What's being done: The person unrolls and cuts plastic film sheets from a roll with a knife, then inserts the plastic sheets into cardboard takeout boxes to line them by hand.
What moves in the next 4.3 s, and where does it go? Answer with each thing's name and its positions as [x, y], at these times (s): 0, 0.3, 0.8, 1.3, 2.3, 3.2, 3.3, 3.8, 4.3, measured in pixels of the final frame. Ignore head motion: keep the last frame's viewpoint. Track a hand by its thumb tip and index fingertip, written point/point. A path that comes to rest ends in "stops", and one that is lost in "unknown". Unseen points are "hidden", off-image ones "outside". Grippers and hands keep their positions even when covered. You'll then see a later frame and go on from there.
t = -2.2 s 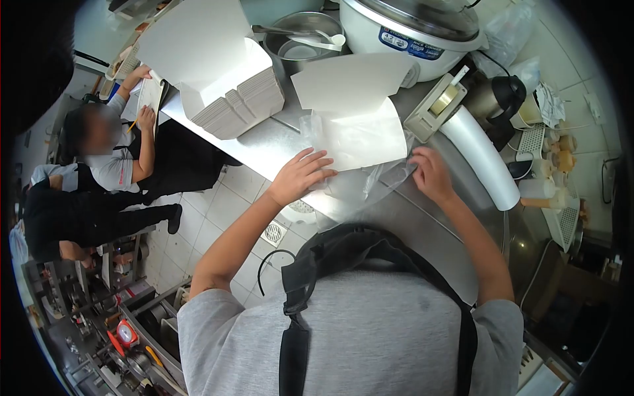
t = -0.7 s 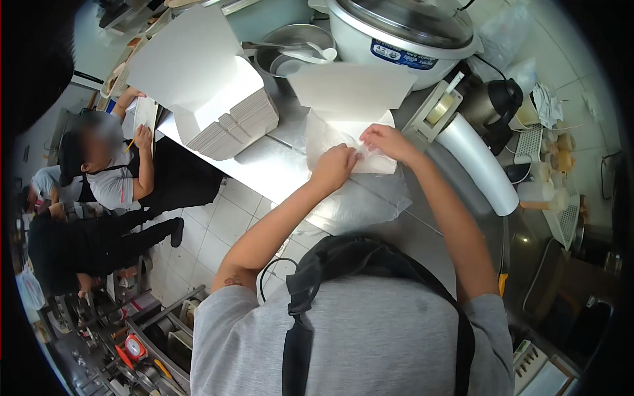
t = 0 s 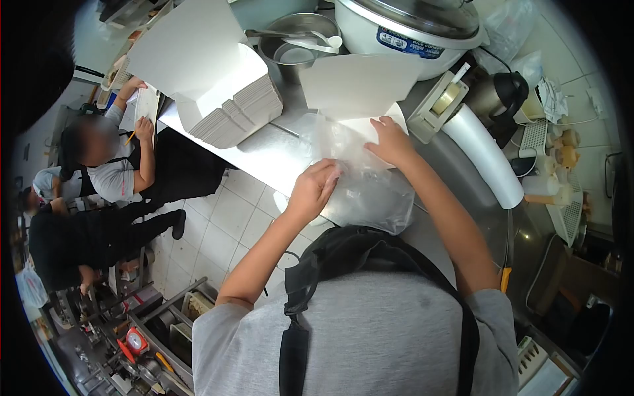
white cardboard takeout box: [359, 111] [348, 104] [348, 104] [348, 104] [348, 104] [346, 103] [347, 104] [333, 103] [333, 103]
clear plastic film sheet: [359, 176] [364, 165] [358, 136] [357, 137] [345, 149] [340, 149] [342, 148] [335, 129] [337, 101]
left hand: [337, 172]/[340, 169] [353, 161]/[354, 140] [338, 154]/[281, 130] [316, 154]/[298, 138] [277, 115]/[279, 115] [283, 107]/[284, 108] [290, 109]/[287, 108] [279, 103]/[279, 102] [300, 122]/[283, 77]
right hand: [366, 145]/[372, 119] [386, 162]/[391, 121] [405, 128]/[408, 112] [417, 144]/[419, 139] [404, 121]/[396, 117] [401, 134]/[391, 118] [401, 133]/[392, 119] [402, 107]/[395, 101] [385, 118]/[390, 96]

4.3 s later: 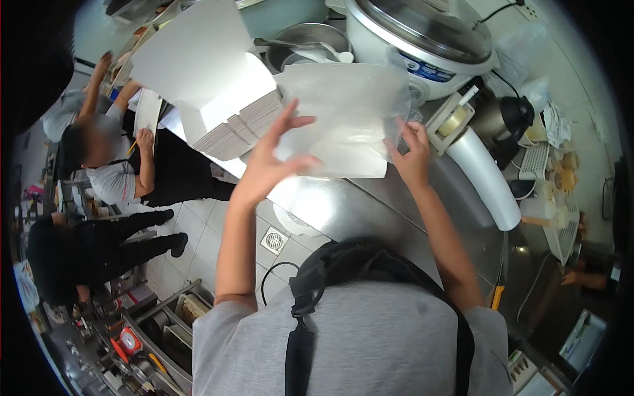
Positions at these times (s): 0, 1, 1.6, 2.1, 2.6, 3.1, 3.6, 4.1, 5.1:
clear plastic film sheet: [345, 121] [327, 178] [337, 158] [341, 163] [337, 162] [335, 163] [338, 162] [340, 164] [343, 169]
left hand: [309, 149]/[294, 99] [291, 146]/[269, 136] [278, 134]/[279, 134] [279, 129]/[281, 132] [284, 136]/[266, 133] [370, 216]/[386, 198] [352, 177]/[355, 166] [336, 154]/[330, 129] [333, 168]/[331, 144]
right hand: [391, 141]/[398, 120] [388, 135]/[383, 133] [395, 110]/[391, 104] [396, 131]/[391, 124] [394, 128]/[386, 119] [394, 124]/[386, 115] [393, 116]/[382, 109] [383, 119]/[376, 115] [348, 153]/[351, 135]

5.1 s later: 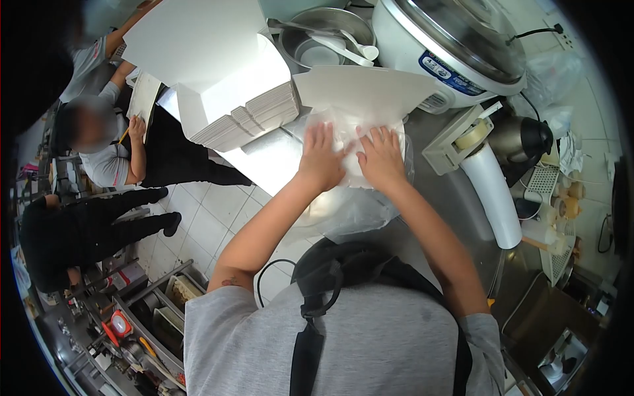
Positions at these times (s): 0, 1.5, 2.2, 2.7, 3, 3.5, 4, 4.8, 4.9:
white cardboard takeout box: [359, 123] [361, 157] [352, 143] [342, 149] [342, 150] [340, 147] [343, 145] [341, 129] [339, 122]
clear plastic film sheet: [353, 170] [358, 196] [346, 197] [347, 191] [346, 188] [342, 187] [340, 187] [337, 173] [337, 165]
left hand: [342, 169]/[342, 142] [341, 186]/[302, 159] [341, 208]/[305, 161] [317, 191]/[336, 181] [315, 204]/[322, 183] [327, 210]/[313, 181] [291, 147]/[261, 131] [297, 129]/[301, 118] [288, 124]/[292, 114]
right hand: [359, 154]/[365, 136] [397, 165]/[413, 139] [358, 167]/[343, 165] [384, 165]/[378, 164] [406, 176]/[395, 179] [394, 134]/[392, 136] [379, 185]/[364, 172] [390, 146]/[385, 135] [397, 140]/[394, 127]

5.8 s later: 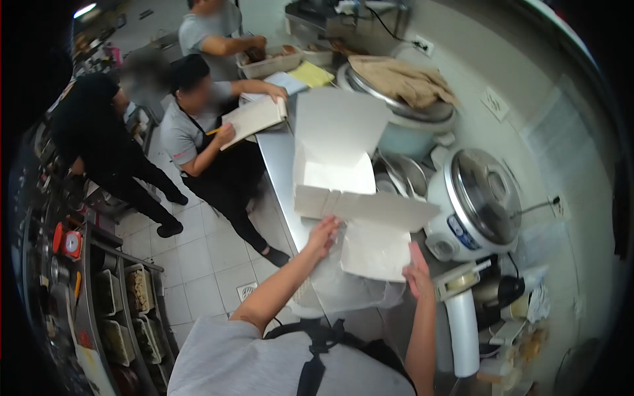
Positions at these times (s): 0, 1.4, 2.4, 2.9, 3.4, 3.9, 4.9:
white cardboard takeout box: [379, 236] [376, 247] [384, 262] [389, 263] [388, 249] [380, 257] [384, 253]
clear plastic film sheet: [363, 267] [357, 271] [365, 270] [362, 285] [365, 269] [361, 292] [365, 286]
left hand: [338, 220]/[334, 216] [342, 262]/[349, 248] [341, 258]/[340, 260] [322, 279]/[333, 273] [329, 284]/[338, 273] [325, 288]/[344, 280] [330, 286]/[351, 275]
right hand: [406, 270]/[414, 244] [395, 290]/[383, 278] [398, 297]/[394, 293] [407, 304]/[401, 291] [363, 269]/[379, 263] [378, 303]/[382, 297] [372, 279]/[371, 273]

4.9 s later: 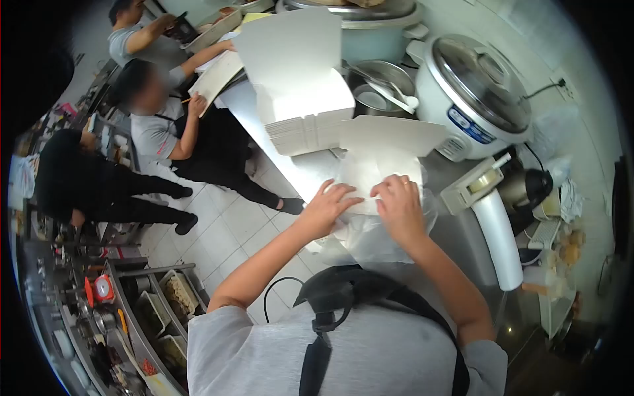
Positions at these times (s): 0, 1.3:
clear plastic film sheet: [376, 210] [367, 194]
right hand: [380, 200]/[376, 193] [393, 194]/[396, 194]

